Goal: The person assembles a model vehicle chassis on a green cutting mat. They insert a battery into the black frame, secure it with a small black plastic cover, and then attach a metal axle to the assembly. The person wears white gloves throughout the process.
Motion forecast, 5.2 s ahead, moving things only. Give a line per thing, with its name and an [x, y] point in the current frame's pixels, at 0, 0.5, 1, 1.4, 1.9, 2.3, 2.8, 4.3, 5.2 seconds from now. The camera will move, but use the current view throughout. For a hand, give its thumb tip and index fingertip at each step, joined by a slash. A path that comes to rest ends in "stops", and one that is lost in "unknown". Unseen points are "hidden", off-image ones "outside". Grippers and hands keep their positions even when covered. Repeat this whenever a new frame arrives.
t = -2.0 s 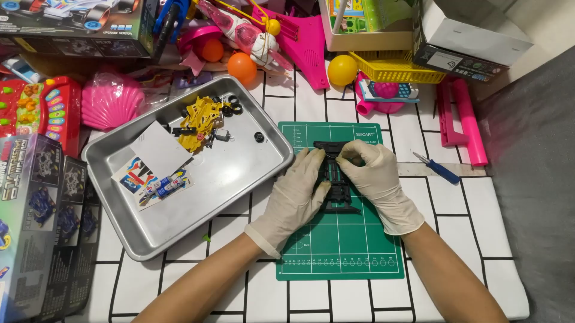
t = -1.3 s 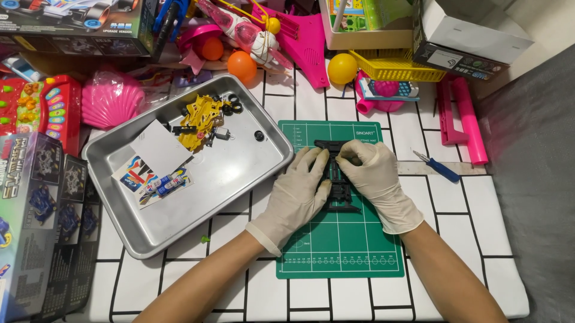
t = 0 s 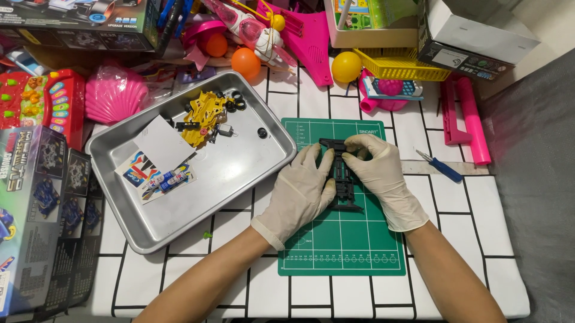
small silver motor with blue end: [225, 130] [225, 130] [225, 130] hidden hidden hidden hidden [355, 166] [369, 155]
yellow car body shell: [203, 116] [203, 116] [203, 116] [203, 116] [203, 116] [205, 116] [231, 135] [230, 147] [230, 147]
left hand: [334, 181]/[332, 150] [333, 180]/[332, 146] [301, 151]/[311, 139] [218, 129]/[224, 116] [223, 144]/[228, 128] [220, 146]/[218, 141] [245, 158]/[240, 152] [229, 139]/[222, 119] [172, 154]/[163, 144]
right hand: [343, 154]/[343, 143] [343, 151]/[345, 142] [378, 146]/[376, 143] [378, 147]/[374, 144] [379, 148]/[375, 146] [377, 149]/[375, 147] [376, 149]/[373, 147] [349, 171]/[352, 155] [364, 159]/[368, 142]

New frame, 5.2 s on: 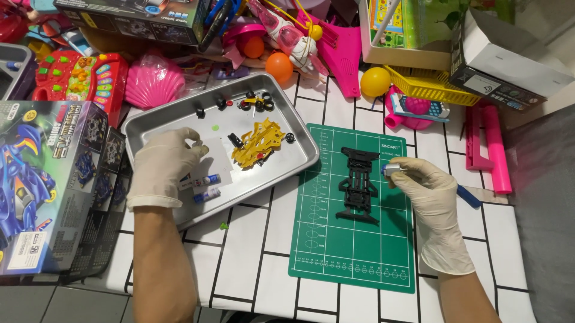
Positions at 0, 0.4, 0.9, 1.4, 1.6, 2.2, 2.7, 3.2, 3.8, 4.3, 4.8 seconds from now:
small silver motor with blue end: [392, 170] [394, 168] [401, 165] [405, 165] [409, 164] stops
yellow car body shell: [258, 144] [258, 144] [258, 144] [258, 144] [258, 144] [231, 117] [219, 118] [227, 116] stops
white paper and sticker sheets: [190, 179] [190, 179] [190, 179] [190, 179] [190, 179] [190, 179] [190, 179] [190, 179] [179, 204] [186, 143] [177, 136]
left hand: [202, 145]/[193, 134] [268, 123]/[265, 98] [229, 108]/[228, 108] [263, 107]/[269, 102] [242, 121]/[246, 114] [232, 141]/[220, 113] [201, 108]/[197, 81] [207, 161]/[198, 131] [205, 183]/[201, 147] [184, 116]/[169, 116] [160, 103]/[144, 131]
right hand: [387, 173]/[393, 157] [390, 171]/[395, 157] [397, 168]/[403, 154] [400, 168]/[406, 154] [405, 166]/[409, 152] [409, 168]/[409, 156] stops

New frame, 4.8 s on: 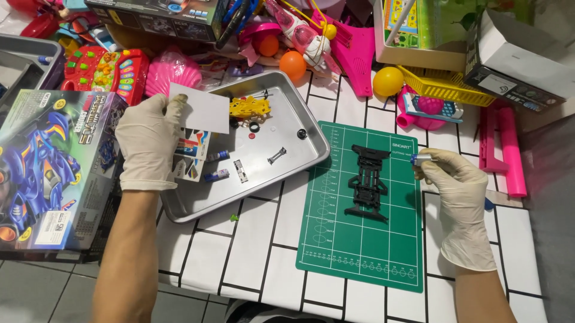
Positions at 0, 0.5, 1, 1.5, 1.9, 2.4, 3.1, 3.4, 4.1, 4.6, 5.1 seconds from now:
small silver motor with blue end: [421, 160] [420, 160] [414, 162] [415, 163] [418, 163] [417, 163] [419, 162] [418, 161] [406, 167] [401, 176] [403, 175]
yellow car body shell: [248, 108] [248, 108] [248, 108] [248, 108] [248, 108] [248, 108] [247, 106] [243, 103] [226, 89] [229, 108] [236, 118]
white paper and sticker sheets: [196, 124] [190, 116] [211, 173] stops
blue and white battery: [217, 156] [217, 156] [217, 156] [217, 156] [214, 135] [190, 118] hidden hidden hidden hidden hidden
blue and white battery: [217, 175] [217, 175] [217, 175] [217, 175] [214, 143] hidden hidden hidden hidden hidden hidden
left hand: [179, 95]/[163, 121] [162, 98]/[161, 100] [202, 145]/[212, 139] [208, 150]/[202, 127] [215, 151]/[212, 129] [187, 121]/[185, 113] [230, 127]/[231, 97] [217, 113]/[224, 103] [193, 102]/[197, 86] [196, 108]/[197, 97] [207, 116]/[212, 106]
right hand: [421, 164]/[424, 151] [421, 163]/[423, 151] [415, 166]/[414, 154] [414, 166]/[414, 158] [415, 166]/[414, 155] [414, 166]/[415, 155] [414, 166]/[414, 155] [413, 166]/[413, 155] [399, 169]/[408, 163] stops

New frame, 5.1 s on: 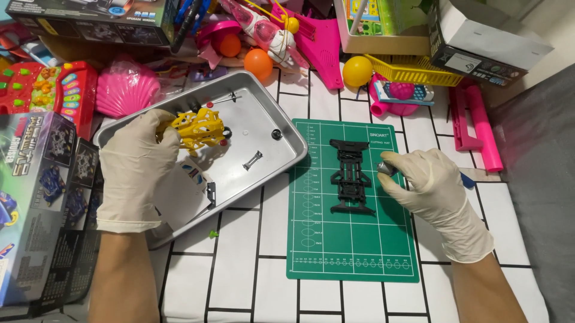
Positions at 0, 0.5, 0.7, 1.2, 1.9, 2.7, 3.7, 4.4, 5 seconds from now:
small silver motor with blue end: [385, 168] [386, 172] [383, 172] [378, 170] [374, 174] [372, 180] [355, 189] [348, 192] [346, 196]
yellow car body shell: [198, 128] [205, 136] [205, 137] [204, 136] [209, 139] [224, 153] [241, 159] [231, 164] [231, 164]
left hand: [168, 129]/[172, 118] [179, 137]/[182, 124] [179, 138]/[183, 124] [179, 139]/[181, 123] [184, 139]/[188, 128] [190, 157]/[198, 156] [241, 153]/[242, 140] [354, 198]/[352, 175] [346, 199]/[345, 182]
right hand: [382, 165]/[385, 157] [386, 167]/[385, 167] [380, 167]/[388, 168] [374, 176]/[386, 169] [372, 176]/[382, 173] [369, 177]/[380, 175] [358, 190]/[362, 187] [349, 193]/[353, 188] [350, 199]/[352, 188]

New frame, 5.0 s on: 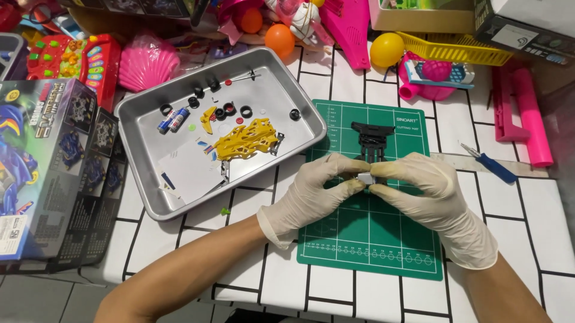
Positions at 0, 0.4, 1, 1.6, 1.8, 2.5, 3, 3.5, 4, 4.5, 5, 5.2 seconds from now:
small silver motor with blue end: [366, 179] [364, 179] [368, 178] [367, 182] [365, 178] [370, 184] [374, 175] [377, 167] [372, 168] hidden hidden hidden
left hand: [366, 182]/[366, 162] [365, 183]/[366, 164] [363, 187]/[367, 166] [360, 190]/[364, 175] [362, 189]/[361, 169] [365, 190]/[369, 176] [376, 173]/[389, 160] [367, 182]/[368, 152] [363, 179]/[371, 154] [368, 177]/[375, 164] [365, 178]/[371, 165] [365, 178]/[370, 166]
right hand: [370, 182]/[373, 169] [367, 182]/[371, 174] [379, 176]/[374, 165] [369, 190]/[370, 174] [370, 186]/[370, 169] [382, 181]/[374, 174] [371, 189]/[374, 172] [375, 176]/[380, 160] [370, 175]/[375, 168] [375, 177]/[376, 174] stops

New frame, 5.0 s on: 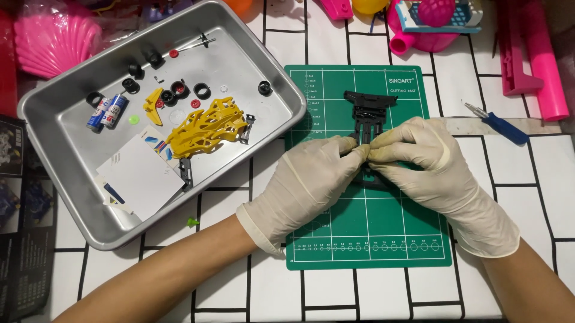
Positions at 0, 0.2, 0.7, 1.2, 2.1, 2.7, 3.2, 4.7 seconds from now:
small silver motor with blue end: hidden hidden [374, 142] [395, 139] [402, 137] [406, 138] stops
small black plastic cover: [155, 59] [155, 59] [155, 59] [155, 59] [153, 60] [306, 122] [373, 162] [370, 152]
left hand: [356, 163]/[363, 146] [357, 163]/[362, 146] [355, 165]/[361, 130] [294, 108]/[299, 126] [158, 88]/[162, 80] [305, 120]/[307, 113] [370, 178]/[370, 142] [366, 162]/[366, 138]
right hand: [366, 159]/[369, 159] [369, 161]/[371, 158] [377, 148]/[381, 138] [403, 136]/[398, 130] [412, 131]/[402, 126] [416, 124]/[415, 121] [375, 168]/[384, 165] [370, 158]/[377, 157]

